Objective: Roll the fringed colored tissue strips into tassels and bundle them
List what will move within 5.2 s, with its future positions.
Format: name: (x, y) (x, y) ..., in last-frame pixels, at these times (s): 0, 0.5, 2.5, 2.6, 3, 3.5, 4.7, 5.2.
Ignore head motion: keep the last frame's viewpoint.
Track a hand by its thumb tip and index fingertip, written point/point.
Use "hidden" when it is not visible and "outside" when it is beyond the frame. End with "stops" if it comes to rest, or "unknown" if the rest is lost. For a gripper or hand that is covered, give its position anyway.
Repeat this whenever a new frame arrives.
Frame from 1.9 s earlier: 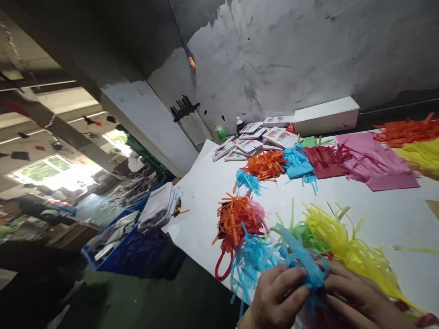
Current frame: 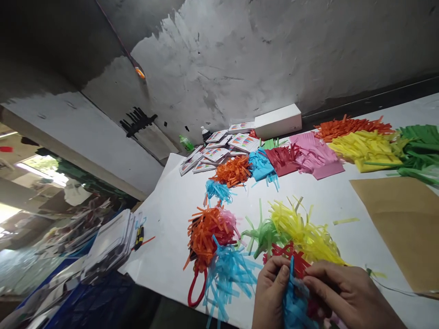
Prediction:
blue tissue tassel: (295, 300) (304, 293) hidden (282, 298) (325, 300) (327, 304) (351, 313) (391, 299)
orange tissue tassel: (205, 234) (205, 234) (251, 251) (266, 253) (296, 280) (297, 280) (295, 266) (319, 262)
red tissue tassel: (288, 256) (288, 256) hidden (284, 276) (324, 284) hidden hidden (334, 283)
white string with needle: (394, 289) (393, 287) hidden hidden (403, 284) (409, 283) (419, 282) (245, 241)
left hand: (285, 267)/(290, 268) (293, 272)/(296, 272) (247, 260)/(249, 258) (264, 269)/(266, 268) (292, 268)/(294, 263) (296, 262)/(296, 261) (310, 280)/(311, 275) unknown
right hand: (305, 276)/(305, 293) (306, 280)/(312, 299) unknown

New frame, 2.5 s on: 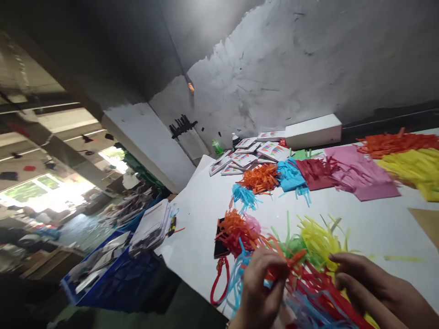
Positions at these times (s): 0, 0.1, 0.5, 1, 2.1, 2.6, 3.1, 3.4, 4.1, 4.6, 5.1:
yellow tissue tassel: (319, 240) (319, 240) (319, 240) (319, 240) (319, 240) (319, 240) (319, 240) (319, 240) (354, 286) (304, 309) (300, 311)
green tissue tassel: (294, 247) (294, 247) (294, 247) (294, 247) (294, 247) (294, 247) (294, 247) (294, 247) (294, 247) (294, 247) (321, 260)
blue tissue tassel: hidden (341, 315) outside outside outside outside hidden hidden hidden hidden hidden
orange tissue tassel: (283, 260) (300, 267) (339, 307) (340, 308) (340, 292) (372, 298) hidden hidden hidden hidden hidden
red tissue tassel: hidden (334, 295) (383, 321) hidden hidden (363, 316) outside stops
white string with needle: hidden hidden outside outside outside (277, 249) (426, 311) outside outside outside outside
left hand: (281, 269)/(284, 266) (300, 284)/(304, 283) (335, 291)/(335, 288) (340, 286)/(337, 286) (360, 312)/(360, 307) unknown

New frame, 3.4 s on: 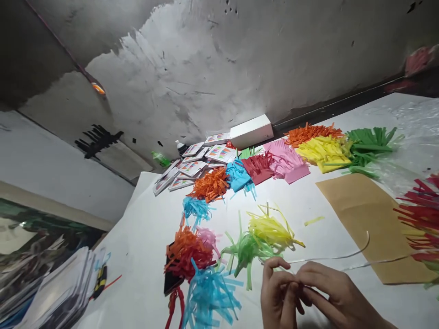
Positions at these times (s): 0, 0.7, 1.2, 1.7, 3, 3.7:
yellow tissue tassel: (271, 231) (286, 263) (258, 303) (254, 309) (283, 326) (290, 325)
green tissue tassel: (245, 250) (245, 250) (245, 250) (263, 253) (298, 320) (300, 320)
white string with needle: (336, 261) (338, 253) (336, 259) (333, 266) (324, 262) (325, 262)
left hand: (293, 287)/(300, 288) (284, 242)/(284, 244) (243, 264)/(246, 272) (264, 277)/(262, 284) (288, 287)/(290, 285) (286, 286)/(291, 289)
right hand: (301, 289)/(293, 296) (321, 263)/(316, 264) unknown

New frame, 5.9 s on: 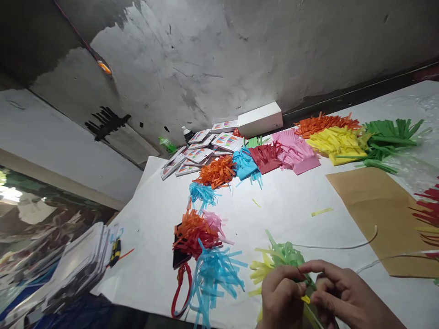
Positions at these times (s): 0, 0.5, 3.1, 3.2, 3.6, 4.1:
yellow tissue tassel: (263, 272) (268, 277) (307, 293) (315, 300) (342, 289) (364, 270)
green tissue tassel: (288, 259) (307, 262) (290, 274) (297, 274) (326, 261) (397, 240)
blue tissue tassel: (214, 273) (214, 273) (270, 291) (282, 294) (289, 291) (312, 297)
white string with needle: (336, 248) (342, 267) hidden (321, 247) (408, 256) outside
left hand: (297, 286)/(302, 299) (317, 290)/(301, 260) (261, 269)/(269, 270) (274, 263)/(281, 266) (272, 248)/(274, 257) (297, 254)/(300, 256)
right hand: (307, 288)/(294, 274) (342, 234)/(336, 240) unknown

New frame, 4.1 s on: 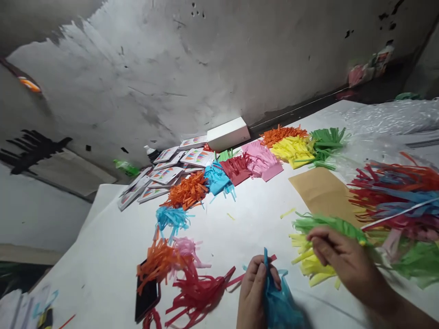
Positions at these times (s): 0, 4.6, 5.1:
blue tissue tassel: (280, 302) outside outside
orange tissue tassel: (163, 260) (219, 276) (247, 268)
red tissue tassel: (199, 294) (237, 289) (264, 288)
pink tissue tassel: (187, 253) (270, 299) (280, 310)
white string with needle: (384, 219) hidden (271, 269)
left hand: (264, 262)/(269, 264) (230, 290)/(227, 295) (256, 289)/(250, 299)

